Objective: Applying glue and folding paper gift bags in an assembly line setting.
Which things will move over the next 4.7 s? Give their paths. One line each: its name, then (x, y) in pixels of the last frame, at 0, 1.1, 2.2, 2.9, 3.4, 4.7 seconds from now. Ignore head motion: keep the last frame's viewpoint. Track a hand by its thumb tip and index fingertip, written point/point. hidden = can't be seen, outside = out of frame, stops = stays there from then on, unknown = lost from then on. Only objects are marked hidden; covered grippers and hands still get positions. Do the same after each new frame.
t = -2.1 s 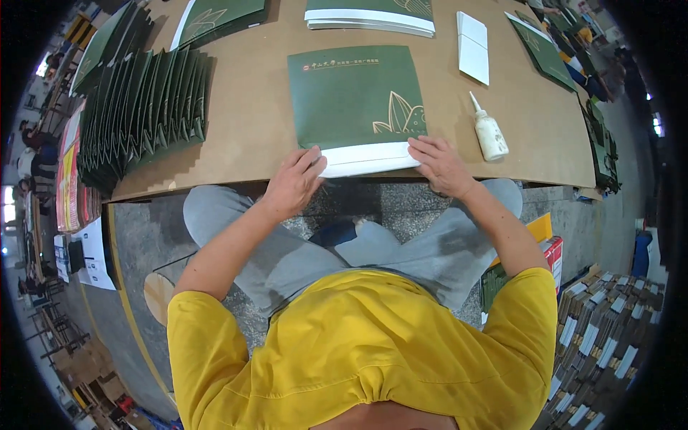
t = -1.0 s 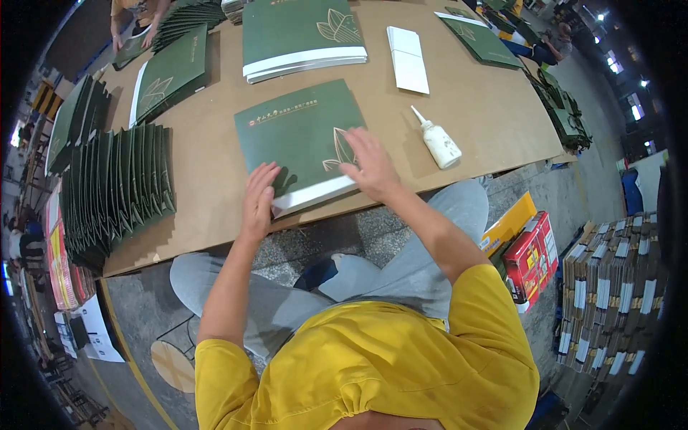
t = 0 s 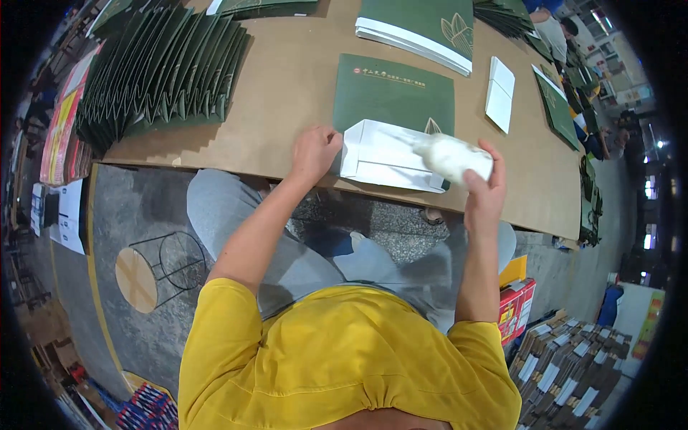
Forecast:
white glue bottle: (451, 157) (381, 146) (484, 182) (473, 182) (383, 171) (405, 190)
left hand: (337, 135)/(333, 137) (342, 136)/(337, 139) (333, 134)/(327, 136) (332, 169)/(338, 146) stops
right hand: (468, 171)/(479, 143) (394, 161)/(397, 132) (482, 189)/(503, 176) (489, 183)/(496, 167) (386, 176)/(400, 142) (406, 195)/(418, 166)

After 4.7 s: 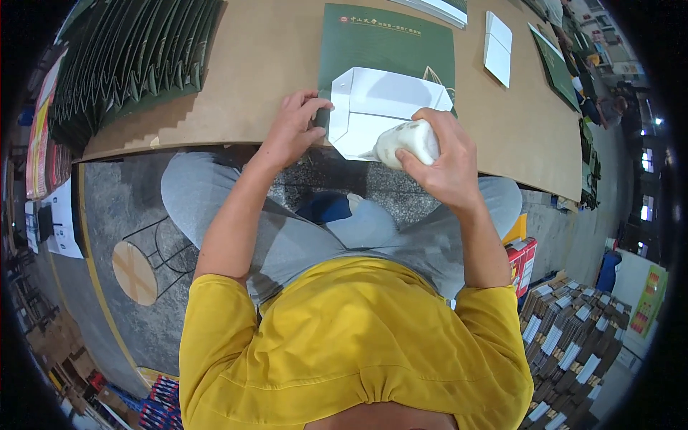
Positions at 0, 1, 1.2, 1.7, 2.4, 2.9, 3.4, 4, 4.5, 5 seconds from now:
white glue bottle: (406, 144) (474, 164) (490, 167) (481, 168) (521, 144) (497, 120) (506, 126) stops
left hand: (319, 131)/(328, 105) (313, 131)/(321, 105) (312, 130)/(321, 104) (313, 133)/(321, 107) (333, 125)/(343, 108) (330, 121)/(338, 107) (307, 93)/(307, 74) (310, 113)/(325, 96) (325, 144)/(324, 111) (338, 111)/(322, 99)
right hand: (406, 151)/(417, 119) (467, 167)/(487, 144) (484, 169)/(507, 151) (476, 168)/(500, 149) (526, 158)/(516, 146) (498, 131)/(509, 132) (467, 113)/(468, 99) (443, 125)/(434, 111) (420, 158)/(430, 129) (416, 124)/(431, 114)

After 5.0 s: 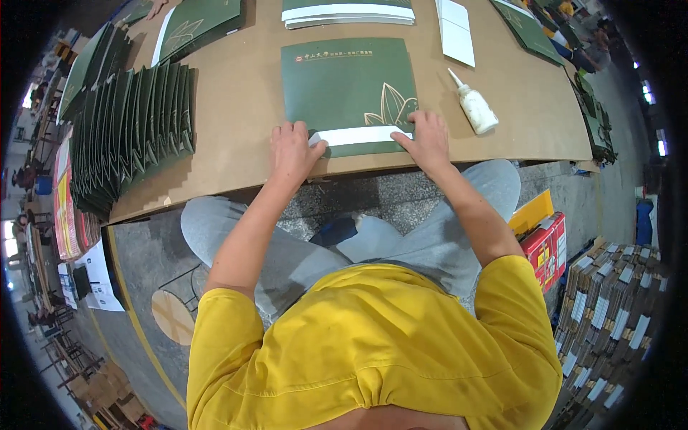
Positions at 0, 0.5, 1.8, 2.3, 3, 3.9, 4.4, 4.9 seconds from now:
green paper gift bag: (349, 97) (359, 97) (188, 91) (194, 100) stops
green paper gift bag: (347, 8) (347, 8) outside (349, 90) (354, 152) (375, 116) (371, 122) (368, 118)
left hand: (320, 142)/(302, 135) (239, 109)/(235, 104) (203, 150)/(195, 134) (259, 122)/(259, 108) (288, 87)/(282, 87) (300, 60)/(298, 68) (298, 75)/(294, 82) (288, 63)/(295, 69)
right hand: (396, 134)/(409, 120) (404, 132)/(421, 112) (364, 22)/(367, 8) (379, 155)/(378, 138) (380, 164)/(384, 134) (438, 121)/(451, 67) (444, 98)/(446, 66) (436, 95)/(445, 55)

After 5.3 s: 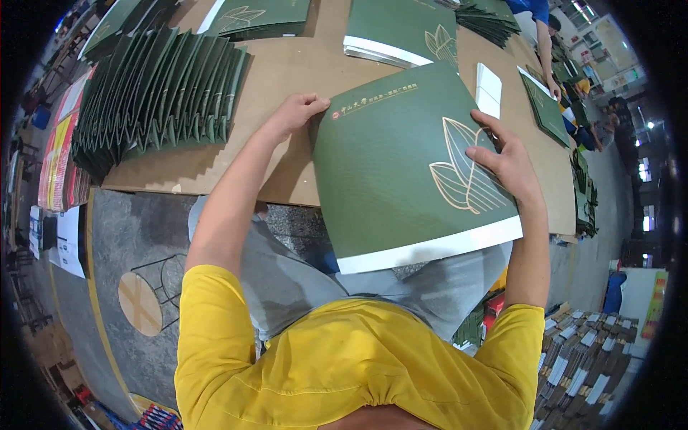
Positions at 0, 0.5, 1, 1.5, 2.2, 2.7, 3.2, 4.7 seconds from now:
green paper gift bag: (411, 170) (407, 132) (400, 117) (395, 117) (409, 127) (416, 144) (422, 133) (373, 168)
left hand: (326, 103)/(327, 111) (295, 94)/(300, 101) (286, 91)/(293, 98) (288, 95)/(297, 98) (285, 81)/(291, 89) (320, 97)/(323, 104) (319, 78)/(322, 90) (335, 149)/(320, 124)
right hand: (469, 152)/(472, 116) (473, 201)/(473, 161) (451, 170)/(446, 170) (469, 174)/(437, 143) (451, 185)/(451, 178) (465, 194)/(468, 182) (467, 193)/(469, 185) (408, 164)/(426, 116)

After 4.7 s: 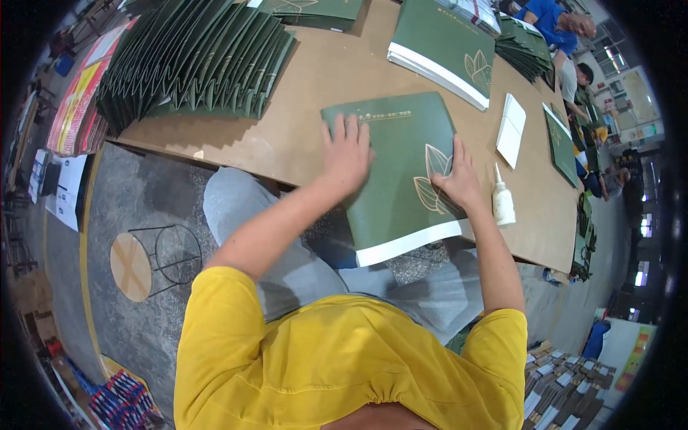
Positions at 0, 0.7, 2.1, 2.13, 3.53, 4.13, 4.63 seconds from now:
green paper gift bag: (398, 174) (388, 172) (397, 168) (397, 167) (404, 159) (404, 164) (402, 165)
left hand: (366, 148)/(356, 122) (357, 148)/(359, 120) (385, 121)/(373, 88) (383, 120)/(370, 87) (322, 181)/(343, 169) (323, 192)/(341, 179) (322, 181)/(335, 174)
right hand: (432, 178)/(457, 136) (421, 143)/(455, 132) (419, 149)/(445, 135) (413, 161)/(441, 144) (453, 217)/(448, 200) (448, 228)/(442, 213) (447, 219)/(443, 210)

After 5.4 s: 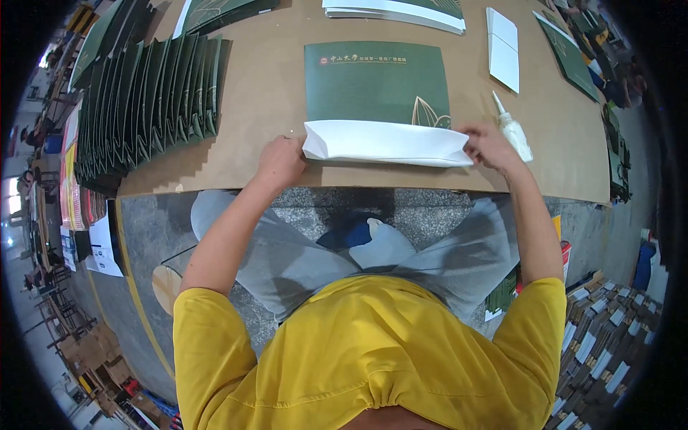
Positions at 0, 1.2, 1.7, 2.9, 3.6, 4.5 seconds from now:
green paper gift bag: (378, 103) (383, 111) (383, 118) (381, 113) (376, 116) (375, 115)
left hand: (296, 160)/(300, 146) (328, 151)/(326, 147) (319, 148)/(314, 143) (432, 163)/(438, 151) (431, 156)/(435, 148) (373, 117)/(382, 117)
right hand: (466, 138)/(456, 136) (347, 186)/(340, 176) (466, 158)/(457, 158) (461, 154)/(465, 150) (458, 130)/(448, 122) (379, 141)/(406, 107)

